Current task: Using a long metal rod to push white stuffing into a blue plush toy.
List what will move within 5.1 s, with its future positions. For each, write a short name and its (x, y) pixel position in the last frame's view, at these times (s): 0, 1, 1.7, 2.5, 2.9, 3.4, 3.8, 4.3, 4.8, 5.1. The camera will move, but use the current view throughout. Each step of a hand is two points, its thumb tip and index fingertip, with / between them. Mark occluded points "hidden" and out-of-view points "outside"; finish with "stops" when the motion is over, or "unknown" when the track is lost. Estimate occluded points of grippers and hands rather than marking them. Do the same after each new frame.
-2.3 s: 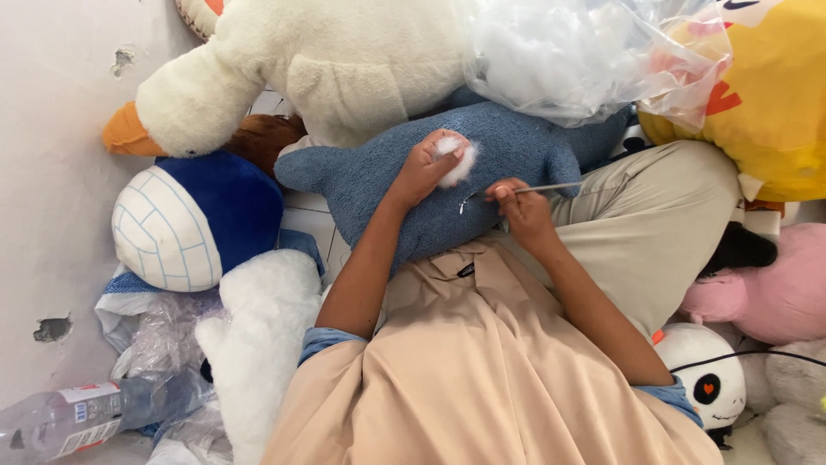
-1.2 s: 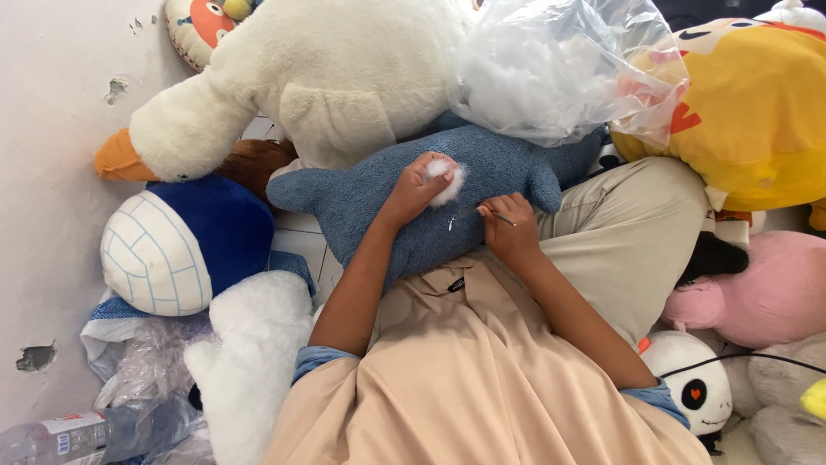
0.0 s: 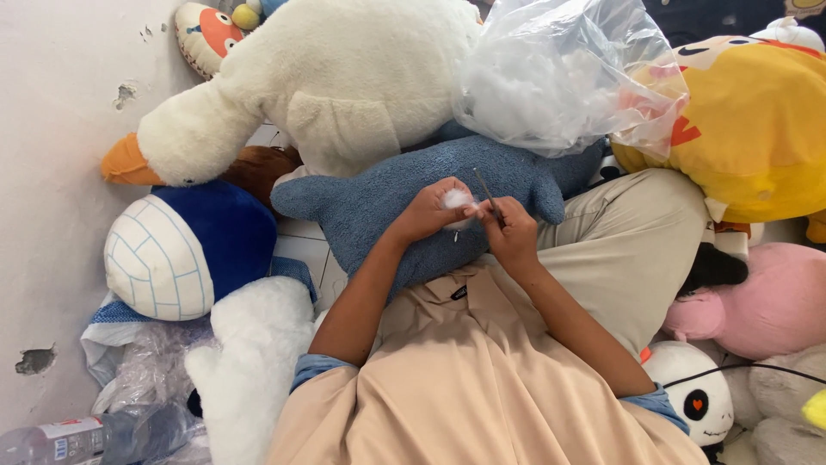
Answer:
long metal rod: (489, 198) (481, 196) (528, 215) (528, 218) (519, 223) (510, 221) (547, 206) (498, 199) (521, 185) (547, 188)
wad of white stuffing: (458, 203) (428, 186) (428, 189) (433, 190) (435, 191) (441, 192) (454, 198) (467, 210) (477, 213) (448, 204)
left hand: (475, 211)/(470, 200) (439, 181)/(431, 175) (440, 180)/(431, 175) (448, 185)/(439, 179) (452, 185)/(443, 182) (457, 189)/(451, 174) (468, 199)/(464, 180) (480, 210)/(475, 206) (484, 211)/(477, 209) (454, 191)/(456, 193)
right hand: (476, 209)/(479, 212) (476, 225)/(480, 209) (523, 199)/(511, 209) (502, 217)/(498, 220) (493, 217)/(491, 222) (483, 215)/(488, 222) (543, 197)/(525, 205) (476, 221)/(481, 219) (505, 200)/(510, 206) (526, 200)/(531, 203)

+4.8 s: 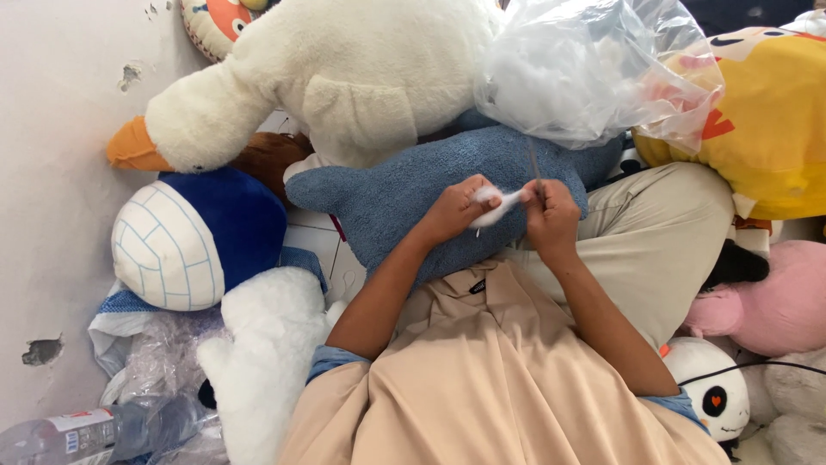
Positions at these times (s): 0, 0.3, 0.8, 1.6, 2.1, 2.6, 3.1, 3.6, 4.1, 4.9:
long metal rod: (537, 174) (563, 178) (496, 196) (536, 215) (539, 224) (555, 205) (560, 217) (590, 198) (488, 182) (542, 172)
wad of white stuffing: (492, 203) (463, 193) (454, 191) (455, 191) (455, 192) (458, 193) (459, 193) (459, 189) (460, 189) (448, 187)
left hand: (500, 201)/(491, 199) (469, 180)/(470, 182) (461, 174)/(463, 178) (462, 175)/(462, 179) (461, 176)/(461, 179) (465, 179)/(464, 180) (464, 179)/(464, 179) (477, 217)/(465, 169) (478, 197)/(474, 185) (464, 188)/(455, 173)
right hand: (521, 190)/(525, 196) (541, 190)/(547, 193) (502, 229)/(492, 216) (505, 213)/(500, 216) (508, 216)/(501, 218) (522, 201)/(514, 207) (535, 208)/(520, 214) (563, 194)/(539, 205) (471, 206)/(483, 194) (527, 192)/(529, 197)

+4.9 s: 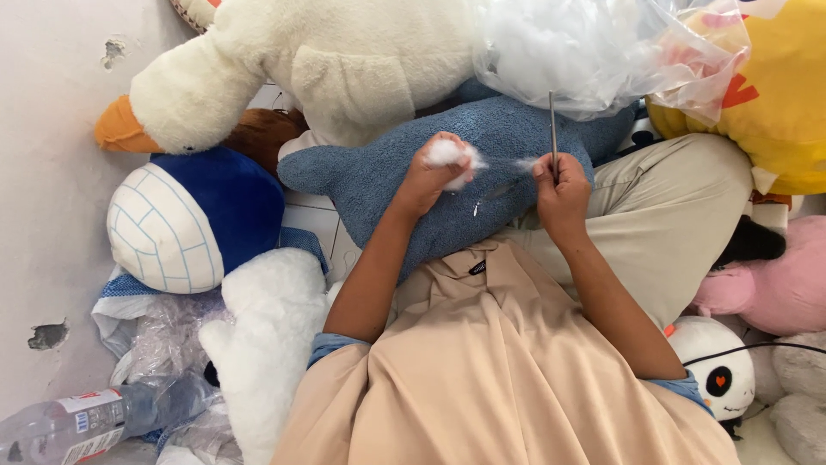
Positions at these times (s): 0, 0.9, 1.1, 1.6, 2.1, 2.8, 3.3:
long metal rod: (554, 142) (561, 184) (610, 172) (539, 193) (539, 194) (563, 193) (569, 186)
right hand: (536, 165)/(538, 170) (553, 168)/(538, 170) (589, 170)/(555, 177) (502, 191)/(496, 197) (504, 190)/(499, 198) (531, 186)/(516, 198) (549, 178)/(527, 194)

